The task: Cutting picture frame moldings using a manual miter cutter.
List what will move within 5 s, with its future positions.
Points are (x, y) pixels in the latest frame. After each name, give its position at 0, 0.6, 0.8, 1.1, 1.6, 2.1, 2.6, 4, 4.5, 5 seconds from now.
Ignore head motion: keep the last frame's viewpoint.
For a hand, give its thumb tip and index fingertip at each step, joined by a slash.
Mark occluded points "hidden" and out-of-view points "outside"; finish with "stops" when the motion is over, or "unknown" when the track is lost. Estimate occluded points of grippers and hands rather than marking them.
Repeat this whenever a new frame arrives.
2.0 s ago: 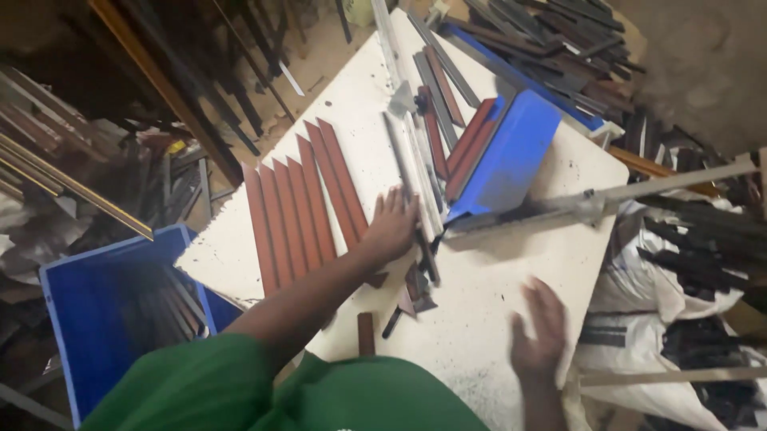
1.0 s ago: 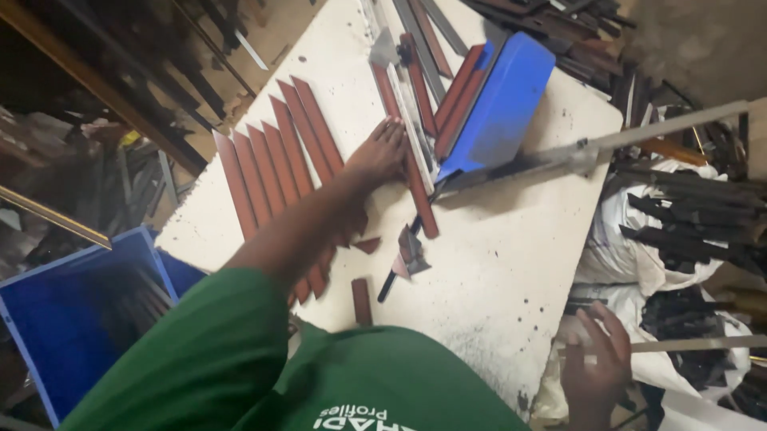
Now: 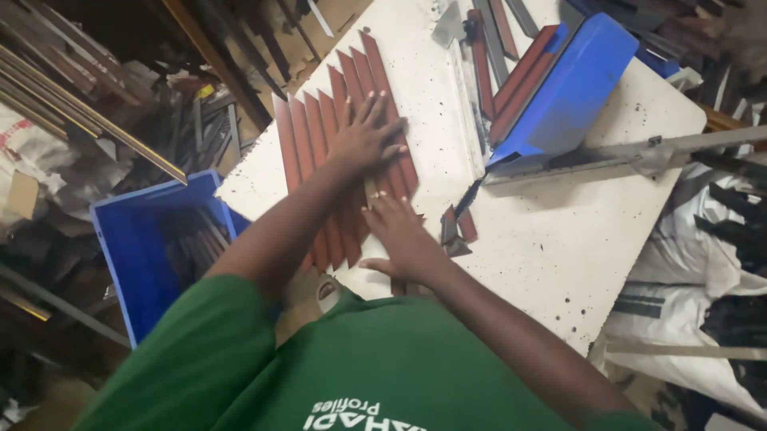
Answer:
red-brown mitered molding piece: (389, 114) (400, 119) (400, 114) (393, 104) (383, 129) (382, 141) hidden hidden hidden hidden
bunch of red-brown mitered moldings: (332, 168) (379, 189) (411, 192) (433, 188) (301, 176) (236, 207) (75, 276) hidden hidden hidden
small heap of molding offcuts: (455, 232) (512, 257) (541, 260) (622, 310) hidden hidden hidden hidden hidden hidden
left hand: (407, 153)/(404, 121) (408, 153)/(410, 125) (409, 151)/(412, 122) (406, 141)/(408, 112) (396, 190)/(391, 166) (387, 132)/(381, 101) (162, 257)/(155, 249) (37, 348)/(46, 346) (34, 324)/(53, 325) (90, 325)/(109, 328)
right hand: (369, 265)/(370, 222) (413, 257)/(421, 223) (457, 240)/(468, 217) (554, 274)/(569, 257) (609, 279)/(623, 274) (564, 263)/(579, 251) (476, 260)/(488, 239) unknown

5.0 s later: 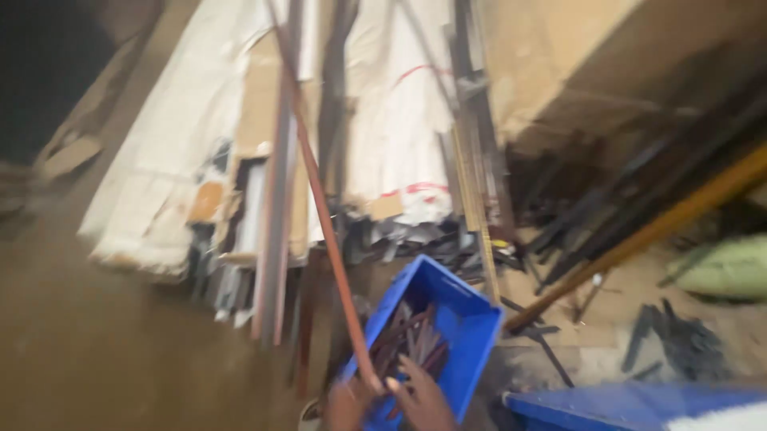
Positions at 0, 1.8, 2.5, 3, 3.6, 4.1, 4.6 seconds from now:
long red-brown molding strip: (321, 204) outside outside outside outside outside outside
right hand: (398, 393)/(402, 368) outside outside outside outside outside outside

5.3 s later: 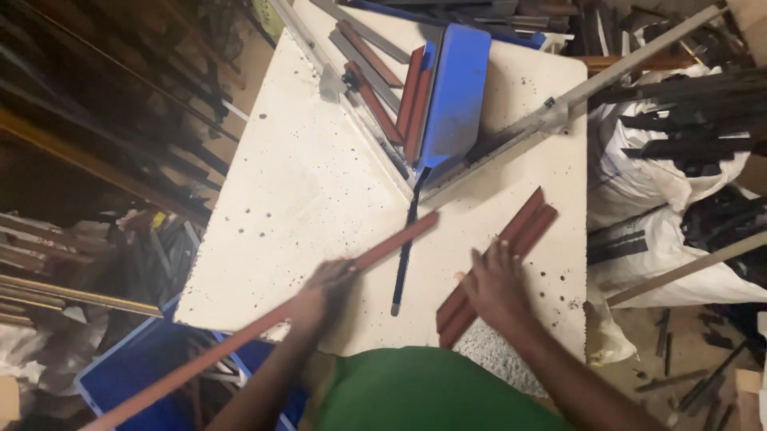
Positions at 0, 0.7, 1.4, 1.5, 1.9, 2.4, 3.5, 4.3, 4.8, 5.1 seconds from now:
long red-brown molding strip: (270, 320) (367, 253) (307, 268) (309, 269) (306, 281) (255, 332) (312, 273) (255, 326) (355, 276) (359, 260)
red-brown mitered molding piece: (499, 275) (499, 275) (499, 275) (499, 275) (499, 275) (499, 275) (499, 275) (523, 294) (552, 301) (552, 301)
red-brown mitered molding piece: (489, 257) (494, 257) (494, 257) (494, 257) (494, 257) (494, 257) (494, 257) (512, 280) (551, 290) (551, 290)
red-brown mitered molding piece: hidden hidden hidden hidden hidden (490, 254) (496, 240) (504, 262) (536, 263) (536, 263)
red-brown mitered molding piece: hidden hidden hidden hidden hidden hidden hidden (500, 263) (522, 255) (522, 255)
left hand: (344, 283)/(357, 266) (304, 316)/(313, 283) (309, 276)/(322, 263) (310, 280)/(321, 266) (304, 300)/(318, 278) (330, 296)/(344, 279) (302, 291)/(317, 269) (317, 293)/(332, 279) (378, 286)/(384, 271) (305, 321)/(316, 285)
right hand: (454, 271)/(466, 247) (455, 200)/(476, 173) (447, 197)/(482, 169) (449, 206)/(480, 172) (440, 205)/(462, 176) (447, 280)/(459, 254) (449, 202)/(483, 172) (453, 271)/(472, 233) (443, 230)/(462, 199) (461, 204)/(478, 173)

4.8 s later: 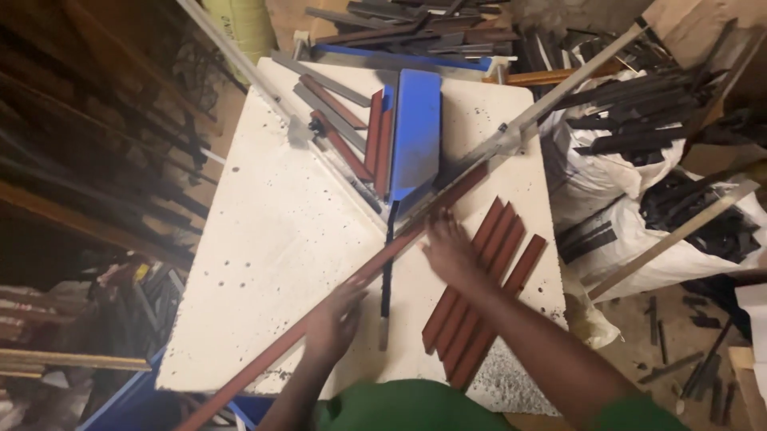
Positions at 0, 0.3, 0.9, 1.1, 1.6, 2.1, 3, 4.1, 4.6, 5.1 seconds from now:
long red-brown molding strip: (336, 299) (339, 283) (292, 288) (216, 347) (289, 347) (347, 289) (229, 353) (353, 273) (374, 241) (308, 298)
red-brown mitered molding piece: hidden hidden hidden (449, 185) (469, 254) stops
red-brown mitered molding piece: hidden hidden hidden hidden hidden hidden (451, 195) (463, 242) stops
left hand: (358, 306)/(363, 290) (288, 349)/(297, 311) (291, 299)/(304, 279) (282, 299)/(304, 283) (359, 295)/(364, 284) (306, 334)/(315, 314) (299, 315)/(309, 297) (304, 323)/(318, 295) (310, 295)/(326, 273) (311, 311)/(326, 284)
right hand: (419, 247)/(433, 216) (433, 222)/(447, 191) (425, 206)/(454, 183) (426, 222)/(450, 186) (410, 297)/(428, 258) (445, 222)/(457, 198) (430, 225)/(456, 186) (439, 210)/(460, 181) (438, 206)/(464, 183) (438, 239)/(451, 206)

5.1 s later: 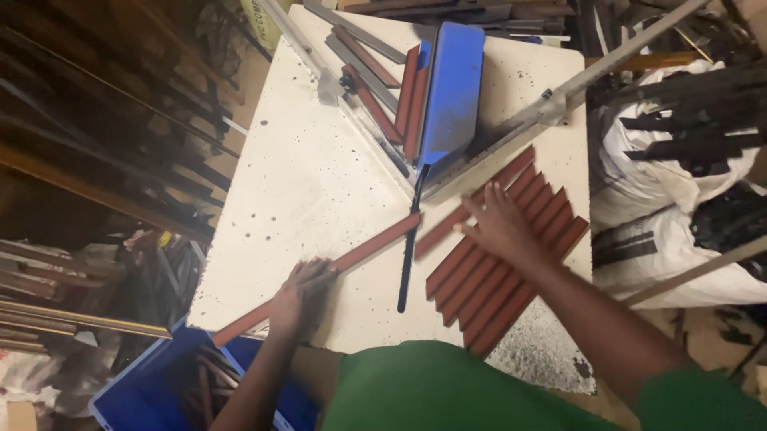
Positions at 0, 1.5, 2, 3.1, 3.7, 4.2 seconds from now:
long red-brown molding strip: (318, 279) (458, 183) (464, 219) (382, 181) (382, 161) (375, 152)
red-brown mitered molding piece: (475, 202) (480, 224) stops
left hand: (320, 292)/(336, 266) (290, 255)/(287, 242) (296, 265)/(297, 253) (384, 186)/(373, 162) (387, 179)/(371, 142) (392, 186)/(370, 139)
right hand: (453, 225)/(469, 190) (451, 194)/(475, 184) (461, 234)/(460, 205) (515, 260)/(513, 244) (545, 262)/(546, 242) (532, 189)/(520, 169)

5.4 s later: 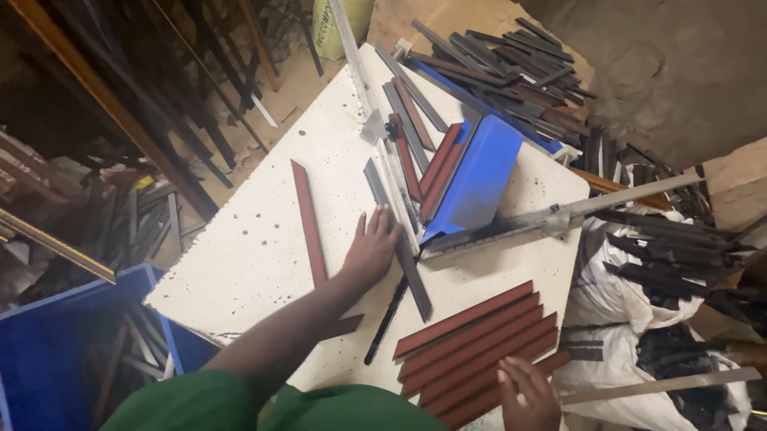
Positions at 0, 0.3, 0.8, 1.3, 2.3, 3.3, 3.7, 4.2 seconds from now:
red-brown mitered molding piece: (464, 320) (464, 320) (464, 320) (464, 320) (464, 325) (398, 210) (399, 191) (343, 212)
red-brown mitered molding piece: (398, 239) (391, 247) (397, 222) (407, 200) (352, 222) (309, 225) stops
left hand: (384, 243)/(398, 216) (386, 244)/(390, 237) (396, 235)/(392, 208) (403, 232)/(402, 184) (367, 254)/(361, 218) (392, 227)/(401, 199) (403, 212)/(405, 183) (363, 242)/(358, 213)
right hand: (502, 372)/(505, 360) (503, 373)/(504, 362) (503, 382)/(505, 371) (517, 373)/(518, 362) (523, 305)/(520, 294) (516, 371)/(515, 357) (536, 368)/(536, 356) (532, 306)/(521, 295)

